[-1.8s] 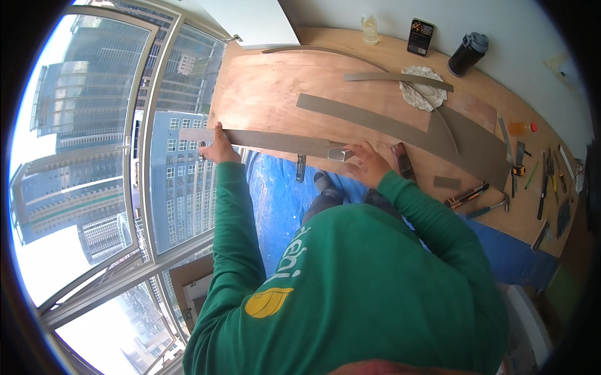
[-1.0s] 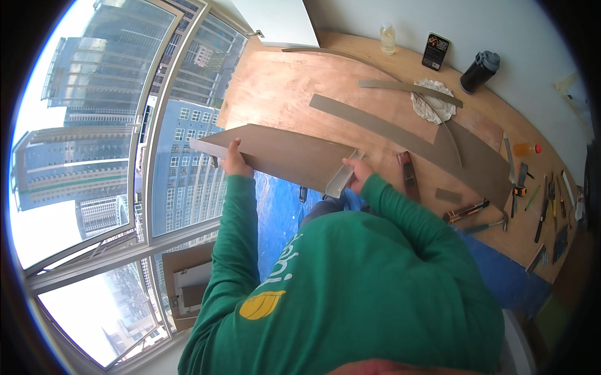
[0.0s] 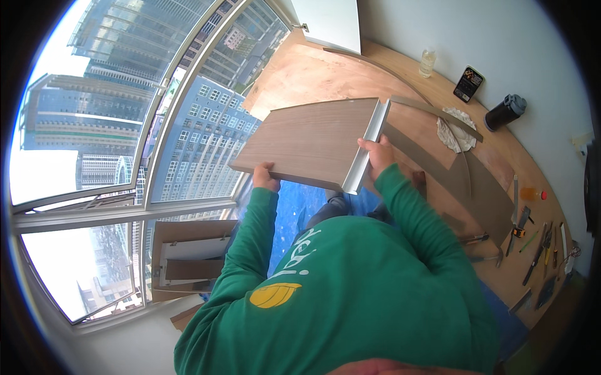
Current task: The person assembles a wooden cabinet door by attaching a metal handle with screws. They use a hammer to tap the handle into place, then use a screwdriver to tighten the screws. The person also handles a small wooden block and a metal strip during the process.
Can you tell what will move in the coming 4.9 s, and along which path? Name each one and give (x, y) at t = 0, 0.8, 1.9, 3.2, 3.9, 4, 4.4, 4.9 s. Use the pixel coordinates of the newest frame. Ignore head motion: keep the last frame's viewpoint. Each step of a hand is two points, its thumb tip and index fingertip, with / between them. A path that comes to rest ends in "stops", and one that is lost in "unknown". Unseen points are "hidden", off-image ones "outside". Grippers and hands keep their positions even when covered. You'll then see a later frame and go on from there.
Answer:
brown wooden cabinet door with metal edge handle: (312, 142) (333, 54) (393, 65) (522, 169) hidden (588, 182) (572, 181) (569, 161)
left hand: (269, 162)/(269, 159) (267, 89)/(285, 79) (323, 98)/(293, 62) (468, 113)/(455, 101) unknown
right hand: (359, 141)/(365, 134) (405, 183)/(461, 99) (521, 26)/(509, 35) (555, 245)/(546, 240) unknown

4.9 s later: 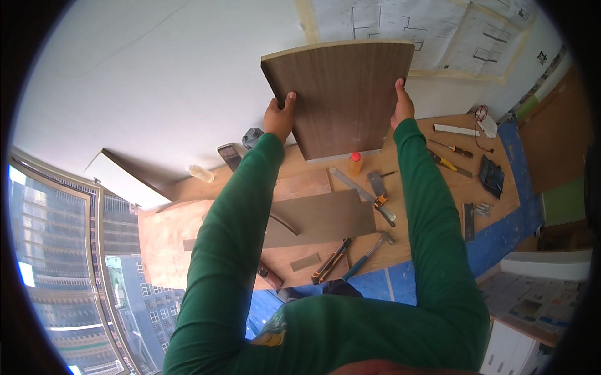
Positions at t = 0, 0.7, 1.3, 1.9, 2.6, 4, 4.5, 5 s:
brown wooden cabinet door with metal edge handle: (342, 101) (338, 113) stops
white-faced cabinet door with hinges: (125, 182) (125, 182) (125, 182) (125, 182) (125, 182) (103, 205) (98, 238) (131, 266)
left hand: (294, 92)/(287, 105) (293, 105)/(272, 102) (263, 296)/(265, 304) (212, 337)/(217, 335) (218, 360)/(222, 363) (176, 329)/(180, 331) (90, 272)/(84, 269) (100, 271)/(98, 264)
right hand: (401, 78)/(398, 87) (418, 88)/(416, 91) (334, 255)/(332, 246) (215, 293)/(228, 298) (128, 211)/(134, 209) (86, 196)/(91, 189) (80, 235)/(81, 227) (120, 277)/(123, 268)

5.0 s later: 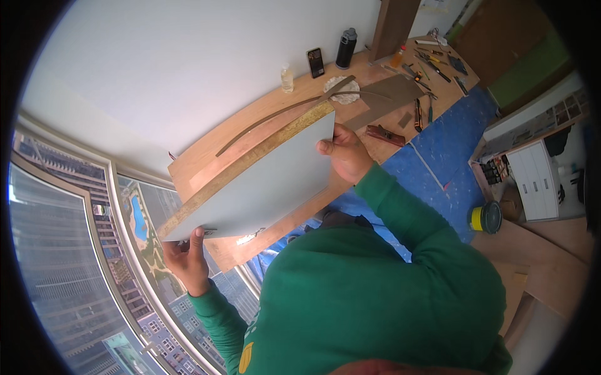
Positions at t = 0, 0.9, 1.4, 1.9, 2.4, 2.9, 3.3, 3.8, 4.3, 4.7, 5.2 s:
white-faced cabinet door with hinges: (258, 187) (264, 206) (256, 233) (252, 244) (258, 214) (270, 185) (270, 185) (263, 187) (265, 184) (265, 187) (259, 191)
short brown edge-banding strip: (333, 90) (333, 90) (333, 90) (331, 98) (354, 82) (355, 90) (342, 93) (344, 79) (331, 52) (337, 52) (341, 52)
left hand: (196, 228)/(180, 221) (212, 233)/(169, 231) (207, 238)/(172, 243) (195, 246)/(174, 246) (222, 218)/(179, 229) (183, 236)/(181, 228) (180, 228)/(186, 226) (170, 246)/(165, 221) (172, 246)/(164, 217) (171, 245)/(164, 216) (170, 240)/(161, 214)
right hand: (315, 143)/(309, 132) (342, 162)/(329, 147) (333, 122)/(329, 123) (323, 100)/(321, 104) (348, 92)/(343, 87) (352, 90)/(341, 81) (347, 106)/(333, 94) (345, 79)/(331, 77) (348, 61)/(324, 51) (349, 58)/(323, 53) (343, 46)/(319, 47)

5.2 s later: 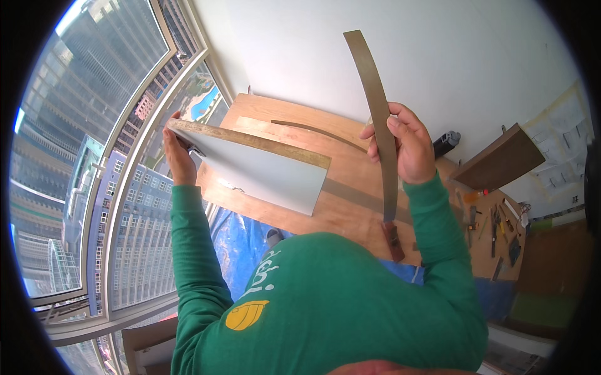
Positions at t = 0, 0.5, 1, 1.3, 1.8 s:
short brown edge-banding strip: (382, 124) (395, 120) (415, 94) (414, 104) (357, 57)
left hand: (162, 130)/(179, 112) (162, 131)/(178, 114) (164, 133)/(178, 116) (171, 130)/(178, 112) (180, 131)/(178, 114)
right hand: (392, 120)/(374, 106) (404, 106)/(388, 96) (419, 101)/(410, 91) (429, 106)/(417, 95) (378, 95)/(365, 82)

